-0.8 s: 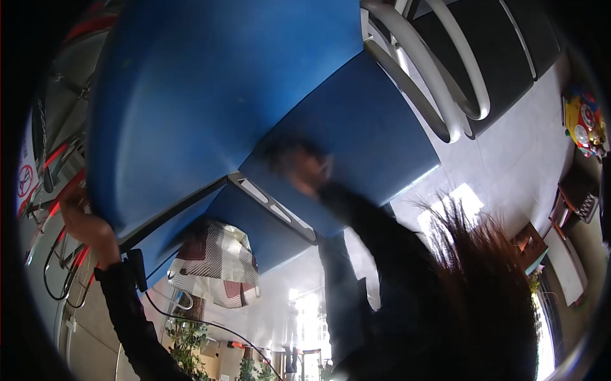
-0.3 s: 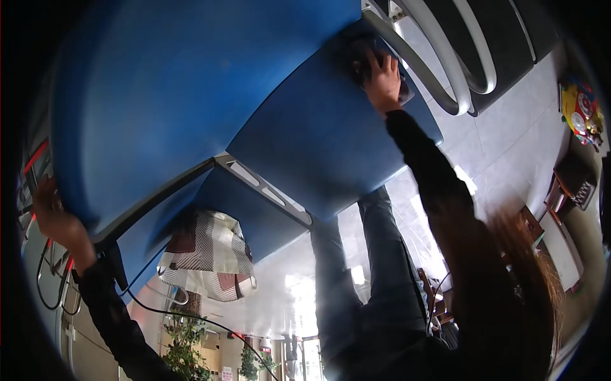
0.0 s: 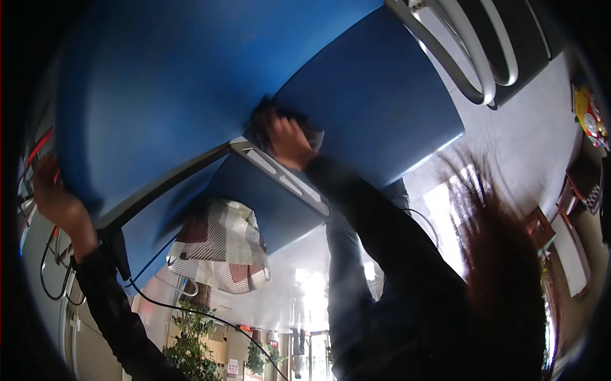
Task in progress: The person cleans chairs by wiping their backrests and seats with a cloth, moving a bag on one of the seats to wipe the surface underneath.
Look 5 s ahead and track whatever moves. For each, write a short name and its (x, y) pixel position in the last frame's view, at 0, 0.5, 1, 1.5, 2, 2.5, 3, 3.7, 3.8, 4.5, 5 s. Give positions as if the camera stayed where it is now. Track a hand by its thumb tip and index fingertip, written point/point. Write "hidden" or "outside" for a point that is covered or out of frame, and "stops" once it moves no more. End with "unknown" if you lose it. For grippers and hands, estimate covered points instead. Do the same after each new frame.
dark cleaning cloth: (279, 126) (431, 92) (379, 143) (328, 155) (332, 148) (377, 39) (318, 79) (280, 125) (317, 85) (344, 84) (291, 163)
right hand: (272, 145)/(270, 117) (412, 96)/(426, 76) (365, 154)/(352, 142) (327, 160)/(318, 149) (334, 153)/(329, 137) (367, 40)/(381, 29) (321, 98)/(312, 81) (279, 140)/(273, 135) (321, 101)/(323, 100) (344, 96)/(345, 85) (282, 170)/(277, 161)

